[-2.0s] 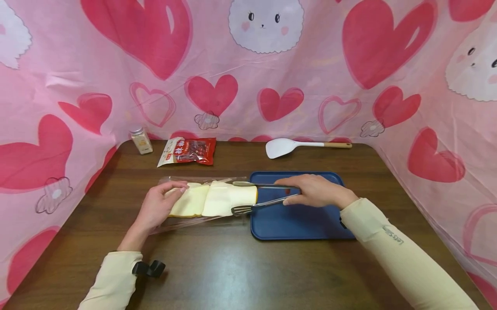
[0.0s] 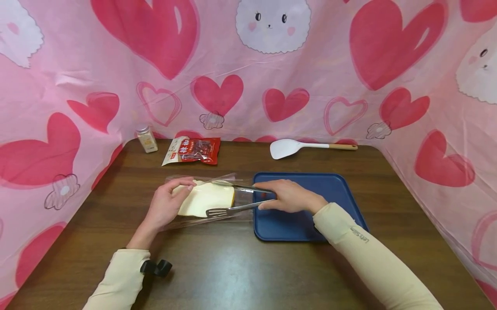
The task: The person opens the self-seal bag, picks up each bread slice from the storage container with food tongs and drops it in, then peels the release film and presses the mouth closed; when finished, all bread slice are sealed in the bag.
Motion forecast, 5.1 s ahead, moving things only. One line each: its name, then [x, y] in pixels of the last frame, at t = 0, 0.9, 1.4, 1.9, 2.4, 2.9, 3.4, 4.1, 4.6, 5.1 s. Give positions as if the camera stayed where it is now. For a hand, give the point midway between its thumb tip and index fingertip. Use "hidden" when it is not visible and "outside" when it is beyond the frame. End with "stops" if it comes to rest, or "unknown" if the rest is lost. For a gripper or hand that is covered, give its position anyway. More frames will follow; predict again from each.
metal food tongs: [246, 198] [232, 198] [228, 196] [228, 194] [227, 194] [230, 195] [245, 197] [297, 194] [361, 187] [400, 204]
white bread slice: [209, 199] [199, 198] stops
left hand: [191, 186] [192, 186] [193, 185] [193, 185] [193, 185] [194, 187] [197, 189] [199, 182] [208, 168] [208, 178]
right hand: [255, 199] [243, 197] [238, 195] [238, 193] [237, 193] [240, 194] [257, 197] [304, 197] [368, 196] [408, 214]

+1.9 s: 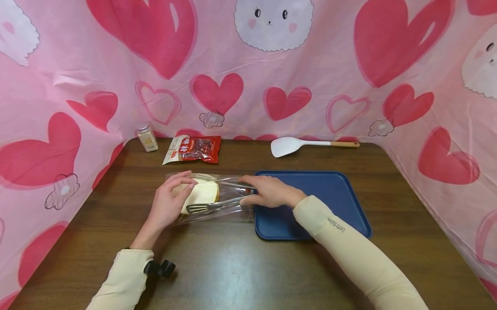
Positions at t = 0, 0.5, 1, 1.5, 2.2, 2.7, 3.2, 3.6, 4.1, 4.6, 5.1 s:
metal food tongs: [228, 195] [227, 194] [230, 195] [246, 197] [298, 194] [363, 186] [402, 203] [401, 206] [396, 207] [398, 211] [400, 217]
left hand: [193, 185] [193, 185] [194, 186] [197, 188] [199, 182] [208, 167] [208, 177] [207, 176] [201, 174] [197, 169] [190, 162]
right hand: [238, 193] [237, 193] [240, 194] [257, 196] [305, 197] [370, 195] [411, 213] [412, 216] [408, 222] [409, 212] [312, 202]

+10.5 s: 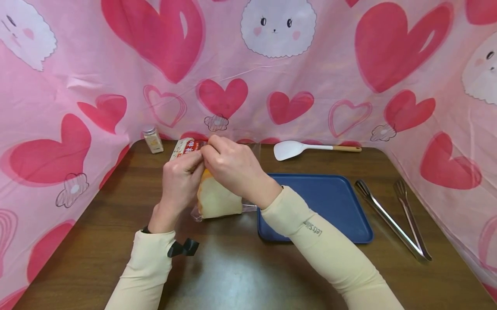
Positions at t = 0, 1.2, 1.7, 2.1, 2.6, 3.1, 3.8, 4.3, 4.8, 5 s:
thin clear release film strip: hidden [220, 135] [244, 127] [261, 127] [275, 128] [287, 128] [310, 131] [339, 148] [388, 159] [398, 174]
left hand: [205, 160] [202, 145] [197, 141] stops
right hand: [202, 155] [229, 130] [257, 122] [278, 120] [300, 118] [318, 118] [349, 116] [373, 124] [410, 148] [425, 162]

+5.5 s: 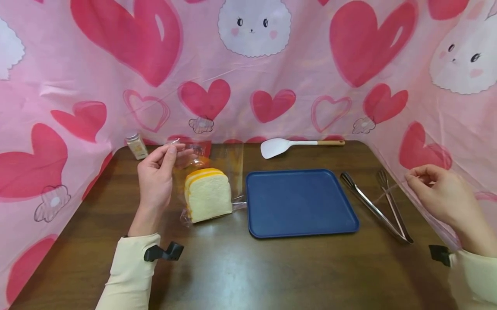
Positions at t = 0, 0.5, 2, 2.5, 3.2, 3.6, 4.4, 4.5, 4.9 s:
thin clear release film strip: [388, 190] [380, 187] [351, 187] [354, 197] [360, 216] stops
left hand: [179, 144] [178, 145] [178, 145] [179, 146] [178, 146] [167, 147] [162, 152] stops
right hand: [412, 179] [392, 174] [343, 169] [338, 158] [238, 151] [236, 150] [242, 147] stops

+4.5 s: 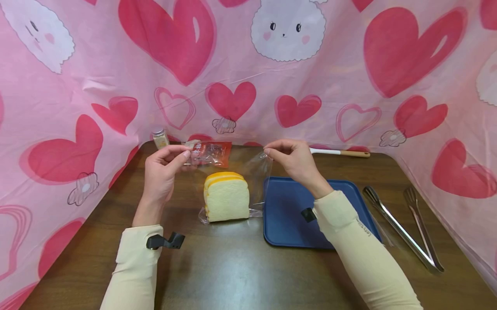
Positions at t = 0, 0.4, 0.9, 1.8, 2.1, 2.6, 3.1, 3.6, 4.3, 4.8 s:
left hand: [187, 150] [188, 149] [188, 148] [188, 152] [189, 155] [189, 155] [194, 153] stops
right hand: [266, 151] [269, 149] [271, 147] [274, 152] [273, 151] [273, 151] [276, 146] [221, 137] [202, 164] [218, 163]

